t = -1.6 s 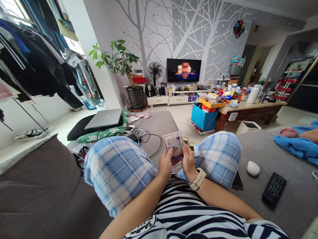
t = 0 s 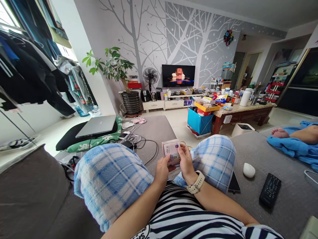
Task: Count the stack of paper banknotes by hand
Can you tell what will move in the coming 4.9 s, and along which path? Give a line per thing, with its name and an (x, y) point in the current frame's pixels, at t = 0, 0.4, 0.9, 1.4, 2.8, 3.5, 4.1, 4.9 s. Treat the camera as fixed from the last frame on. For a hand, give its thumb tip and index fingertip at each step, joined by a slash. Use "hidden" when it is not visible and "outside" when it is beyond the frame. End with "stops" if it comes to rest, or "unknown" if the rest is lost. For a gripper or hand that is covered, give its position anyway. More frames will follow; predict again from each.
right hand: (180, 148)/(178, 147) (178, 149)/(179, 152) (178, 149)/(179, 153) (178, 150)/(177, 151) (179, 150)/(180, 152) (178, 151)/(178, 154) (178, 151)/(177, 155) (178, 150)/(180, 152)

